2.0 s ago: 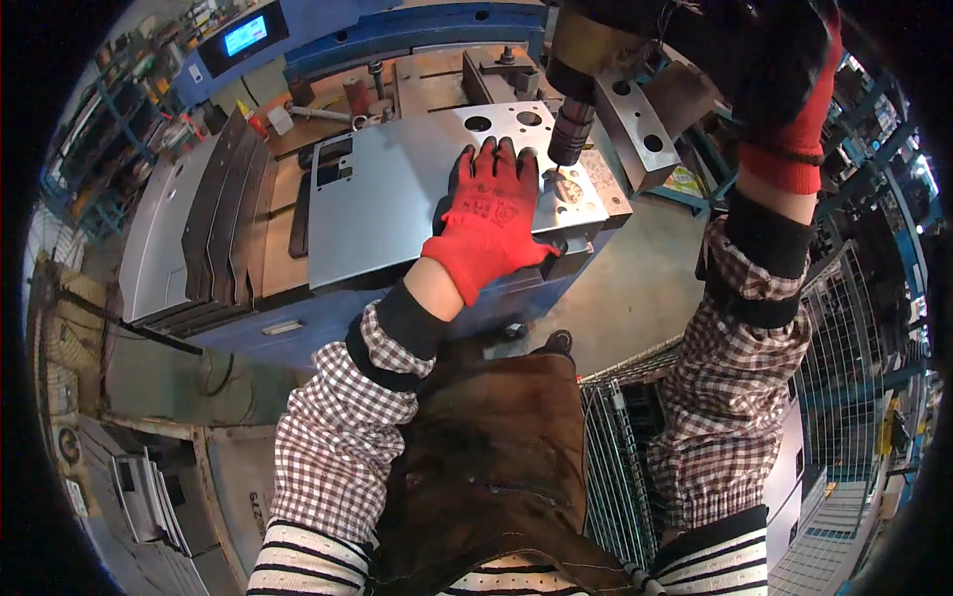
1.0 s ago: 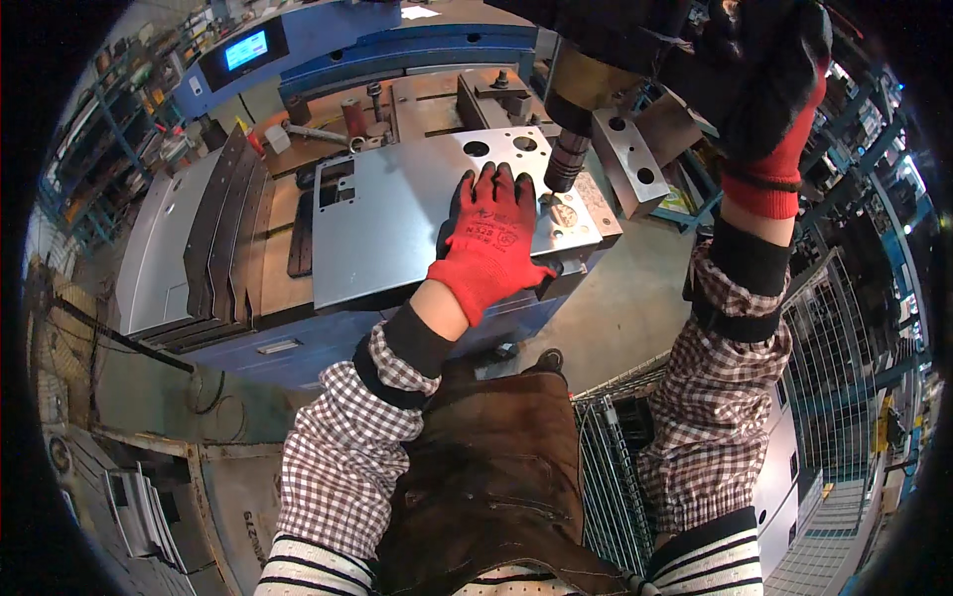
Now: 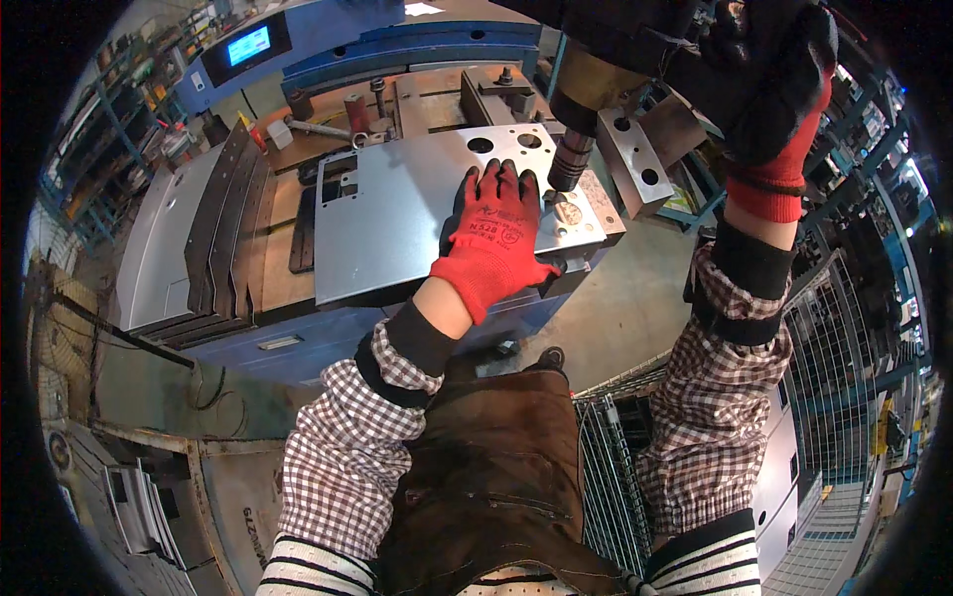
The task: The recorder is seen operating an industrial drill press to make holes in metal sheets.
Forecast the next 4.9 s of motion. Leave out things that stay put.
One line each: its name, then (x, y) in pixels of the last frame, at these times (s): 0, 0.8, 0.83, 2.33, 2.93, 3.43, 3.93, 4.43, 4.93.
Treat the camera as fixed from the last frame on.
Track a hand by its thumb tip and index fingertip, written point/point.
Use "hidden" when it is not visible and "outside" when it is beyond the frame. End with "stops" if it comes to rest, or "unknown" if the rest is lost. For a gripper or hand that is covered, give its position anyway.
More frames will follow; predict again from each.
black and brass drill head with chuck and handle: (602, 70) (598, 70) (604, 69) (594, 64) (593, 64) (593, 64) (595, 65) (600, 50) (610, 56)

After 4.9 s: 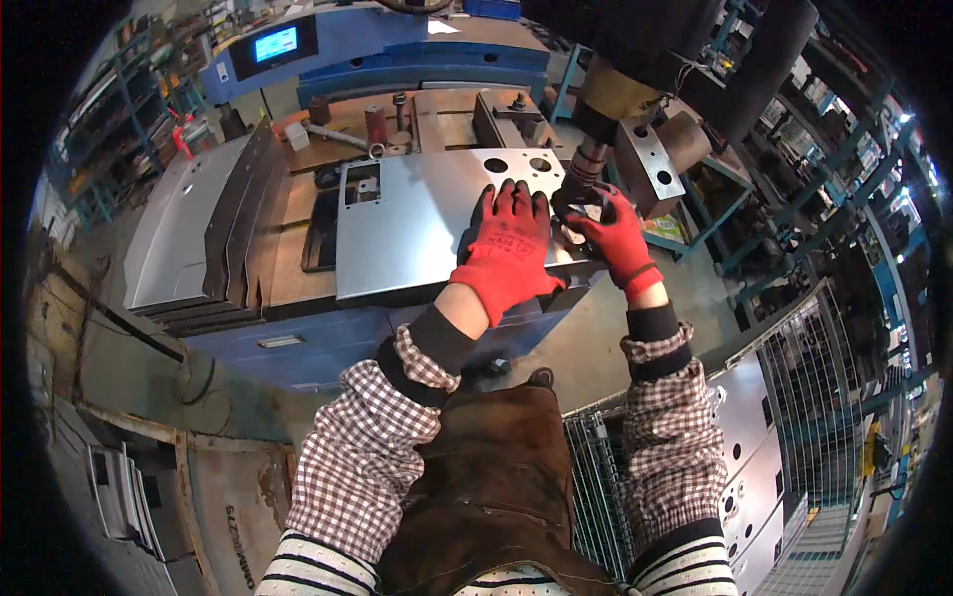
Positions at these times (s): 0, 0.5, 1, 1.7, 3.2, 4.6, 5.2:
black and brass drill head with chuck and handle: (624, 83) (624, 83) (624, 83) (612, 86) (612, 100) stops
right hand: (562, 228)/(574, 198) (577, 225)/(593, 200) (693, 165)/(700, 151) (765, 72)/(765, 33) (749, 92)/(759, 54) (747, 79)/(763, 45) (550, 319)/(541, 244)

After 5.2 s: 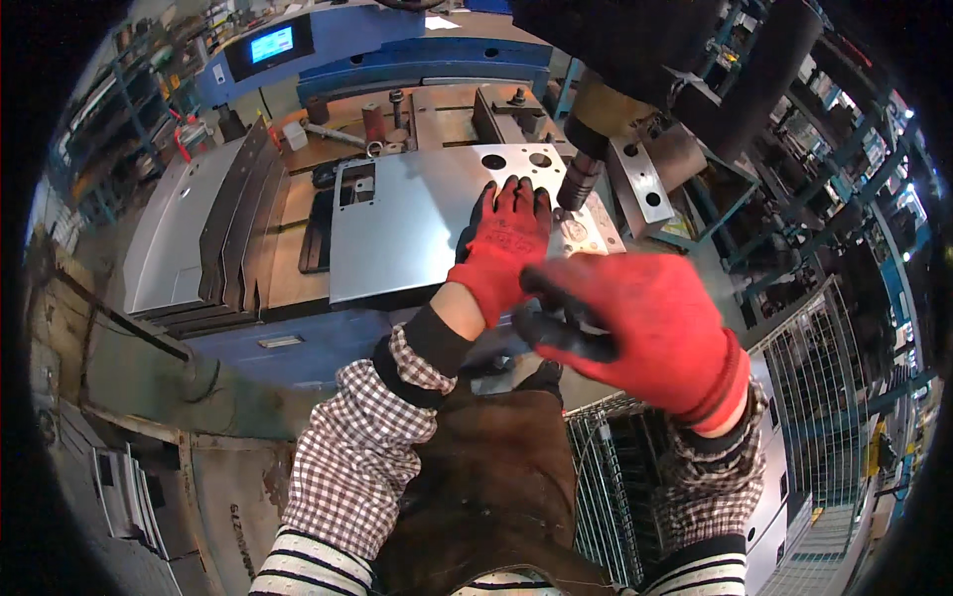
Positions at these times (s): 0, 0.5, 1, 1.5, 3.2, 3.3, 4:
silver metal sheet with holes: (454, 216) (439, 206) (439, 173) (447, 216) (453, 216) (453, 216) (443, 215)
left hand: (552, 262)/(539, 192) (547, 272)/(534, 190) (561, 278)/(542, 189) (550, 279)/(536, 192) (553, 281)/(537, 194) (553, 281)/(537, 194) (533, 277)/(522, 192)
right hand: (551, 330)/(540, 250) (479, 430)/(450, 386) (435, 444)/(401, 412) (540, 397)/(517, 334) (762, 63)/(756, 33) (763, 65)/(756, 32) (717, 41)/outside

